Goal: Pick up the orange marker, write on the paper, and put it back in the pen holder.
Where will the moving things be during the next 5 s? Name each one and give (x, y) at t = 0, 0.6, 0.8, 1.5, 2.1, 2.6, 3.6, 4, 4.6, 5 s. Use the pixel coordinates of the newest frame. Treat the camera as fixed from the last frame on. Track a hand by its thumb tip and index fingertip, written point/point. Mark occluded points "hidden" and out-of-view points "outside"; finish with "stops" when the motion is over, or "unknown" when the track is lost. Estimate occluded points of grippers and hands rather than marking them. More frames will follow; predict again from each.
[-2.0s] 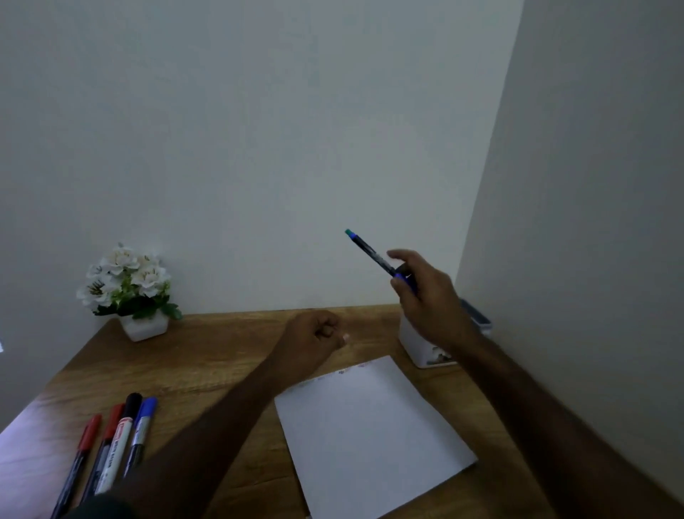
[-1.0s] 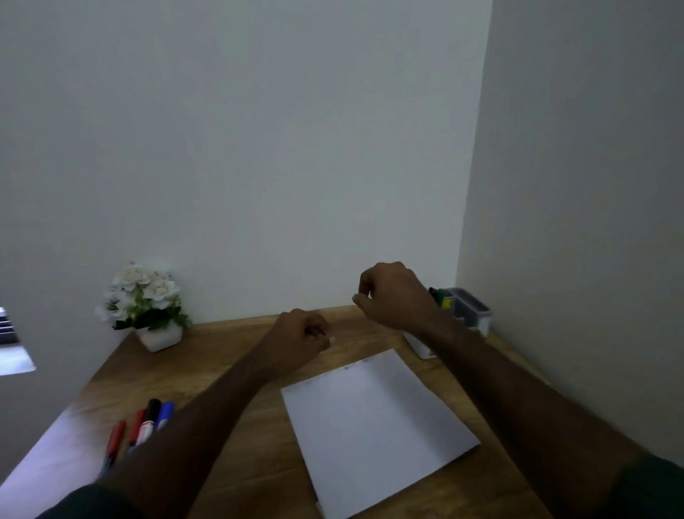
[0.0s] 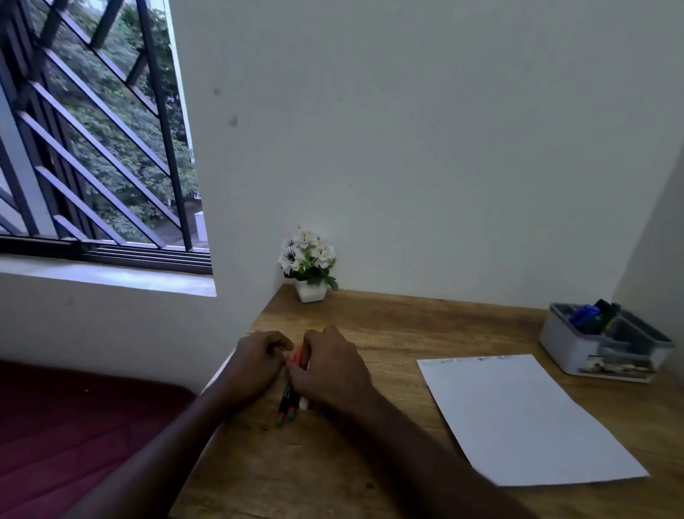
thin orange-capped black marker: (296, 385) (307, 364) (310, 358) (485, 355) (509, 347) (487, 357) (470, 359) (467, 360) (466, 360) (462, 363)
left hand: (278, 353)/(294, 349) (288, 366)/(301, 360) (304, 362)/(309, 352) (456, 354)/(458, 368) (468, 370)/(489, 344) (427, 367)/(430, 347) (426, 370)/(426, 356) stops
right hand: (284, 361)/(304, 356) (292, 381)/(302, 367) (308, 363)/(323, 359) (464, 340)/(476, 356) (510, 313)/(496, 340) (472, 340)/(453, 349) (436, 362)/(451, 371) (435, 362)/(450, 373) (436, 361)/(446, 374) (430, 366)/(447, 378)

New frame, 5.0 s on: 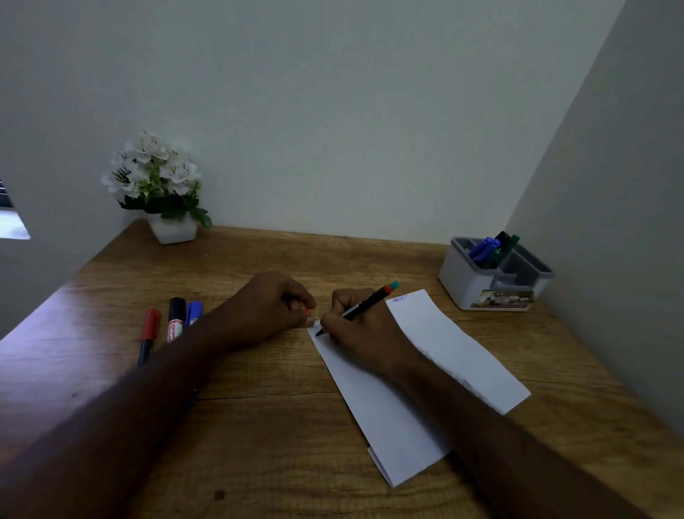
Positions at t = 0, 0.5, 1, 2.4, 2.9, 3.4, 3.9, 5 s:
thin orange-capped black marker: (358, 309) (357, 309) (360, 307) (363, 306) (365, 306) (368, 304) (365, 303) (398, 284)
left hand: (314, 318)/(319, 302) (314, 318)/(319, 303) (314, 319)/(319, 304) (314, 318)/(319, 303) (313, 318)/(318, 303) (313, 319)/(318, 302) (312, 316)/(318, 302) (318, 295)/(321, 290)
right hand: (320, 317)/(339, 329) (318, 316)/(338, 329) (320, 314)/(342, 326) (326, 312)/(345, 323) (330, 312)/(346, 323) (333, 310)/(349, 324) (333, 307)/(347, 319) (364, 279)/(362, 278)

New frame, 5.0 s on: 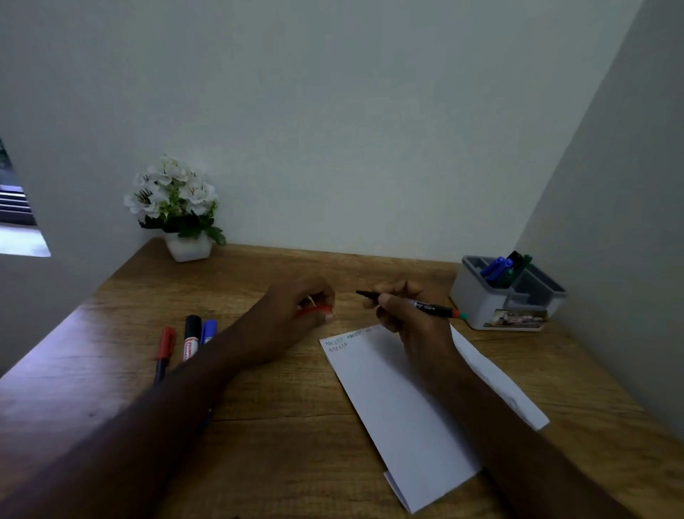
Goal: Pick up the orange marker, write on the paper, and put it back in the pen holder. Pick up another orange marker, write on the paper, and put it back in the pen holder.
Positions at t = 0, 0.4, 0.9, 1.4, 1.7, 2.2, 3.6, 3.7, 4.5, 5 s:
thin orange-capped black marker: (413, 305) (407, 310) (383, 315) (381, 304) (382, 303) (386, 249) (564, 283) (574, 285) stops
thin orange-capped black marker: (161, 363) (161, 363) (161, 363) (161, 363) (161, 363) (161, 363) (161, 363) (161, 363) (163, 383) (282, 338)
left hand: (331, 314)/(334, 309) (341, 311)/(349, 303) (347, 322)/(355, 317) (353, 328)/(354, 293) (355, 327)/(350, 289) (353, 293)/(352, 295) (476, 290)/(465, 302) (446, 292)/(434, 306) (145, 325)/(134, 348) (171, 318)/(184, 318)
right hand: (377, 298)/(376, 298) (381, 306)/(377, 306) (352, 313)/(358, 318) (350, 307)/(355, 316) (349, 307)/(350, 319) (398, 272)/(385, 275) (566, 261)/(572, 271) (519, 265)/(523, 276) (136, 367)/(174, 361) (192, 330)/(206, 337)

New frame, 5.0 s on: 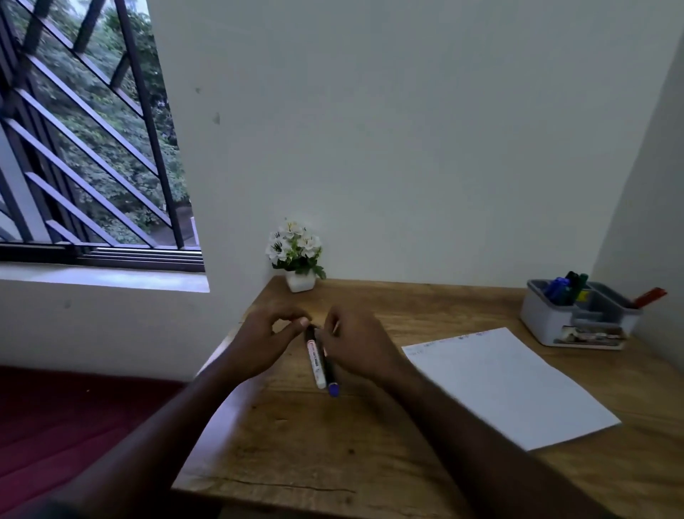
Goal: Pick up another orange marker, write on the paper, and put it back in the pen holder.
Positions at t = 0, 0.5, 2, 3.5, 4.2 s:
thin orange-capped black marker: (373, 342) (452, 313) (468, 329) stops
left hand: (305, 321)/(311, 322) (431, 317)/(440, 322) (415, 346)/(412, 334) (415, 350)/(411, 338) (413, 349)/(411, 339)
right hand: (317, 329)/(325, 335) (465, 300)/(466, 309) (439, 332)/(438, 335) (440, 338)/(453, 345) (441, 336)/(454, 344)

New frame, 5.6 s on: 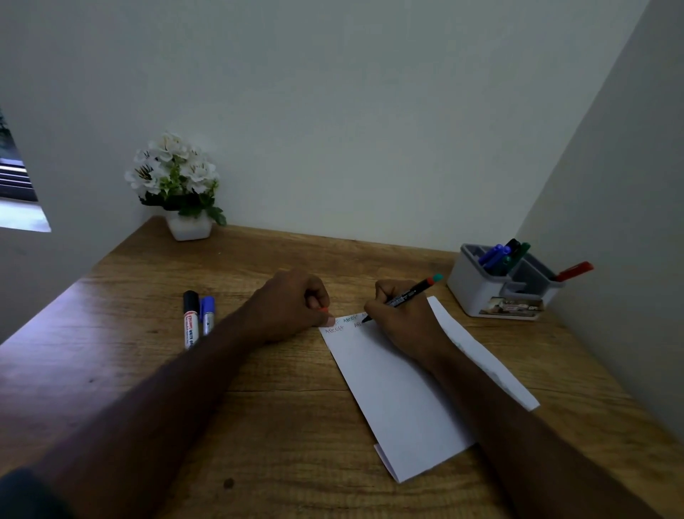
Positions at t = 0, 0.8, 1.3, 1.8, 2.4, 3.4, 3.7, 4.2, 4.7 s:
thin orange-capped black marker: (402, 299) (406, 299) (404, 297) (405, 297) (407, 287) (394, 290) (387, 290) (390, 283) (404, 245)
left hand: (333, 322)/(330, 309) (334, 323)/(331, 309) (334, 322)/(331, 308) (334, 322)/(331, 308) (330, 313)/(331, 306) (344, 295)/(353, 293) (355, 298)/(365, 295) (358, 298)/(362, 292) (372, 287)/(366, 280)
right hand: (369, 307)/(388, 317) (374, 305)/(393, 315) (372, 303)/(387, 313) (373, 303)/(389, 312) (381, 291)/(384, 300) (370, 292)/(377, 298) (354, 294)/(370, 299) (356, 284)/(365, 293) (398, 263)/(398, 243)

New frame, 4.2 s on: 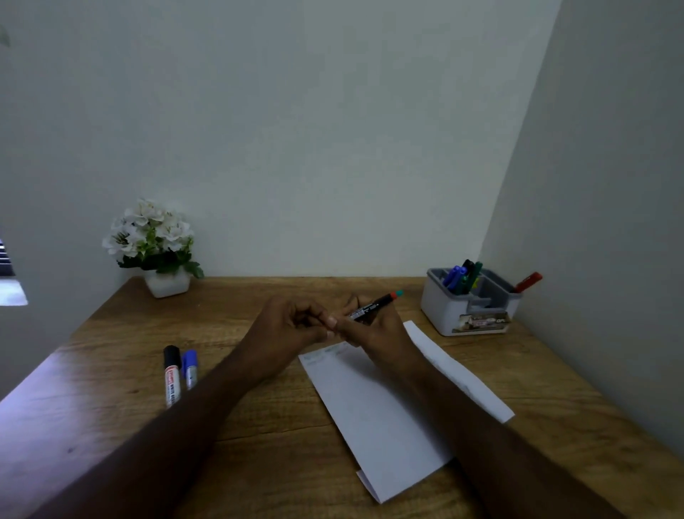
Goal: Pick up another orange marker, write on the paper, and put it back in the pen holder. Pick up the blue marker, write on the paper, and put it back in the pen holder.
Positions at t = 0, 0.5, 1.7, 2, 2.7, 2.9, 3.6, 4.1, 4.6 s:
thin orange-capped black marker: (361, 314) (368, 276) hidden hidden (529, 283) stops
thick blue marker: (184, 374) (184, 374) (184, 374) (184, 374) (184, 374) (185, 400) (315, 308) (335, 327) (368, 325)
left hand: (332, 332)/(334, 325) (344, 319)/(338, 314) (415, 299)/(408, 302) (393, 291)/(381, 297) (157, 344)/(143, 351) (168, 348)/(157, 355) (285, 304)/(294, 293) (323, 326)/(331, 320) (326, 340)/(325, 337)
right hand: (328, 319)/(339, 326) (365, 294)/(363, 276) (501, 272)/(516, 273) (474, 237)/(479, 241) (185, 373)/(199, 368) (195, 371)/(210, 364) (316, 306)/(319, 316) (328, 328)/(335, 325) (376, 310)/(356, 299)

